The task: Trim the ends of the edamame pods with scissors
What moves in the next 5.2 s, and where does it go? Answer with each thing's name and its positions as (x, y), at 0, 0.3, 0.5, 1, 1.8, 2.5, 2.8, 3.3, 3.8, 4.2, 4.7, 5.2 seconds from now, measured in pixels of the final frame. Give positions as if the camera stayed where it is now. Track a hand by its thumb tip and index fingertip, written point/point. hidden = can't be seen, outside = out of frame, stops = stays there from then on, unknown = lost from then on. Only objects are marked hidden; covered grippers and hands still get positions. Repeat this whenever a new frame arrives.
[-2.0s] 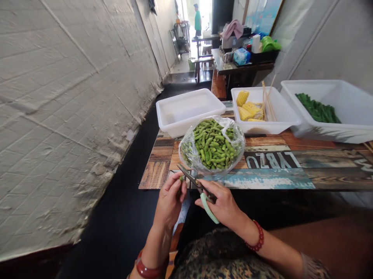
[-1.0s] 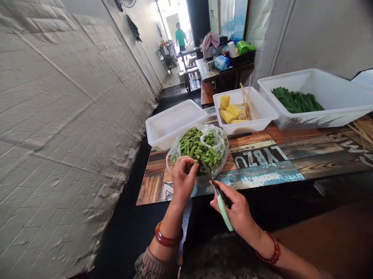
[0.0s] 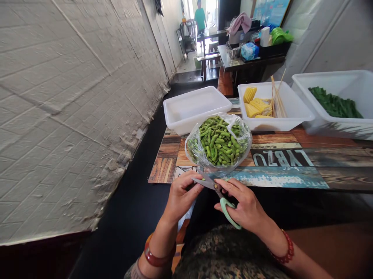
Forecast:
scissors with mint green handles: (221, 196) (220, 197) (220, 198) (222, 192) (214, 195) (214, 195) (214, 195) (213, 192) (236, 181) (238, 181) (236, 182) (223, 189)
small bunch of green edamame pods: (191, 185) (190, 187) (190, 188) (191, 182) hidden hidden hidden (184, 182) (204, 158) (202, 157) (199, 156) (197, 174)
left hand: (205, 184)/(207, 184) (205, 186)/(207, 188) (204, 187)/(208, 189) (200, 182)/(199, 181) (195, 179)/(196, 178) (198, 182)/(198, 182) (198, 183)/(197, 183) (187, 172)/(187, 179) (212, 157)/(214, 152) (208, 153)/(211, 150) (210, 154)/(206, 155) (208, 174)/(204, 172)
right hand: (218, 204)/(215, 181) (217, 207)/(213, 184) (218, 208)/(213, 185) (218, 199)/(216, 181) (212, 203)/(209, 183) (213, 203)/(210, 181) (213, 204)/(210, 183) (211, 202)/(209, 184) (228, 187)/(228, 171) (230, 186)/(230, 170) (229, 187)/(229, 172) (221, 199)/(217, 178)

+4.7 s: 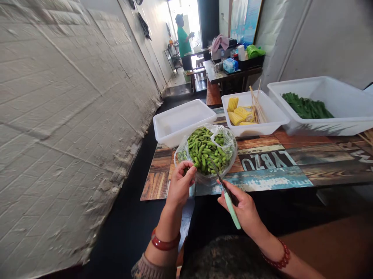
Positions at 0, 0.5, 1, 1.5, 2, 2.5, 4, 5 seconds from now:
scissors with mint green handles: (225, 191) (213, 200) (212, 205) (211, 207) (202, 204) (207, 198) (201, 199) hidden
small bunch of green edamame pods: (187, 170) (186, 187) (183, 195) (181, 196) (173, 198) (183, 194) (174, 186) (184, 122)
left hand: (197, 166)/(194, 167) (195, 187)/(192, 184) (192, 195)/(192, 193) (191, 195)/(191, 195) (183, 194)/(183, 199) (175, 190)/(176, 188) (180, 182)/(179, 184) (189, 145)/(191, 146)
right hand: (219, 197)/(218, 182) (212, 210)/(206, 189) (211, 215)/(205, 192) (209, 216)/(204, 193) (202, 215)/(196, 193) (200, 207)/(200, 190) (201, 209)/(193, 188) unknown

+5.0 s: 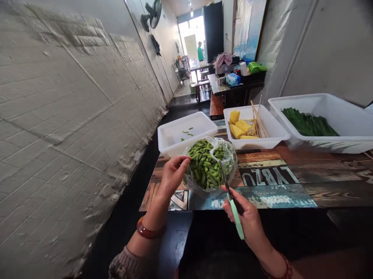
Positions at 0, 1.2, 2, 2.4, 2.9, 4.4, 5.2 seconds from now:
scissors with mint green handles: hidden (224, 207) (213, 219) (213, 221) (215, 219) (210, 221) (210, 215)
handful of green edamame pods: hidden (194, 183) (189, 205) (188, 208) (195, 207) (187, 205) (183, 203)
left hand: (190, 160)/(192, 160) (197, 187)/(199, 180) (198, 210)/(196, 204) (198, 212)/(196, 206) (199, 209)/(195, 206) (191, 206)/(188, 206) (186, 203)/(183, 202)

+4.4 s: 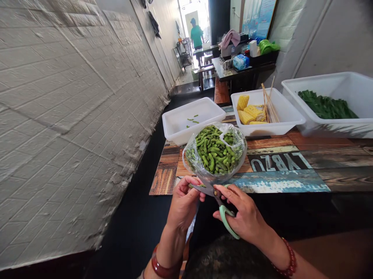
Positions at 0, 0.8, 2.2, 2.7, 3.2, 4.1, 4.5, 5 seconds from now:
scissors with mint green handles: (219, 201) (219, 196) (233, 189) (222, 197) (221, 199) (223, 195) (217, 198) (218, 198)
handful of green edamame pods: (196, 186) (193, 184) (205, 169) (197, 183) (195, 187) (195, 179) (191, 182) (190, 182)
left hand: (202, 186)/(197, 186) (196, 184)/(192, 184) (208, 168)/(208, 166) (205, 182)/(207, 180) (205, 187)/(209, 186) (190, 175)/(189, 177) (198, 182)/(193, 179) (199, 184)/(193, 180)
right hand: (216, 210)/(214, 187) (217, 204)/(215, 186) (228, 195)/(227, 180) (220, 207)/(218, 183) (219, 207)/(216, 185) (220, 204)/(217, 184) (216, 208)/(213, 185) (217, 206)/(214, 185)

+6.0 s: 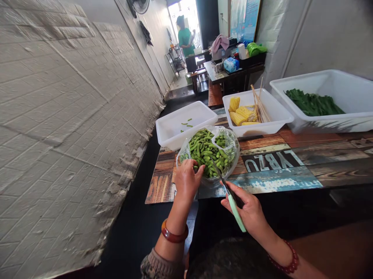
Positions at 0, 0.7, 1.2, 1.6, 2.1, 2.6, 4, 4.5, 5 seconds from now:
scissors with mint green handles: (228, 193) (224, 198) (216, 204) (215, 205) (214, 204) (210, 208) (210, 206) (209, 203) (228, 188)
handful of green edamame pods: (195, 167) (193, 180) (188, 193) (186, 194) (183, 195) (180, 198) (179, 195) (179, 195) (183, 172)
left hand: (202, 166)/(198, 168) (202, 182)/(201, 178) (198, 194)/(200, 190) (198, 195)/(199, 193) (194, 194)/(195, 193) (191, 199)/(191, 198) (190, 195)/(190, 192) (191, 193)/(190, 193) (190, 170)/(192, 171)
right hand: (223, 199)/(222, 184) (221, 206)/(218, 186) (213, 214)/(210, 191) (212, 214)/(209, 192) (212, 215)/(207, 191) (210, 219)/(204, 196) (209, 218)/(204, 193) (207, 213)/(204, 192) (219, 195)/(220, 179)

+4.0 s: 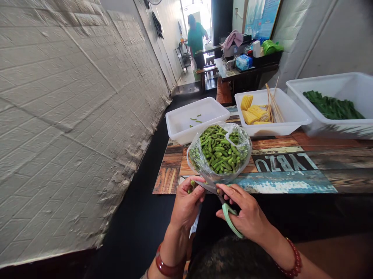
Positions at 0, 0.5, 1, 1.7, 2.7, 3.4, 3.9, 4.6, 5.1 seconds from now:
scissors with mint green handles: (221, 199) (221, 196) (240, 184) (247, 182) (228, 196) (227, 196) (230, 192) (225, 195) (224, 193)
handful of green edamame pods: (192, 185) (192, 185) (197, 164) (211, 153) (199, 181) (199, 185) (201, 188) (200, 192) (198, 186)
left hand: (204, 186)/(203, 184) (205, 184)/(203, 185) (204, 162)/(206, 164) (219, 150)/(220, 150) (214, 180)/(213, 178) (212, 183)/(211, 185) (206, 176)/(201, 176) (209, 179)/(205, 181) (210, 181)/(206, 181)
right hand: (219, 211)/(217, 186) (218, 206)/(217, 185) (232, 189)/(232, 174) (241, 188)/(240, 172) (225, 206)/(224, 182) (224, 204)/(222, 183) (226, 198)/(225, 182) (222, 204)/(221, 182) (222, 201)/(219, 182)

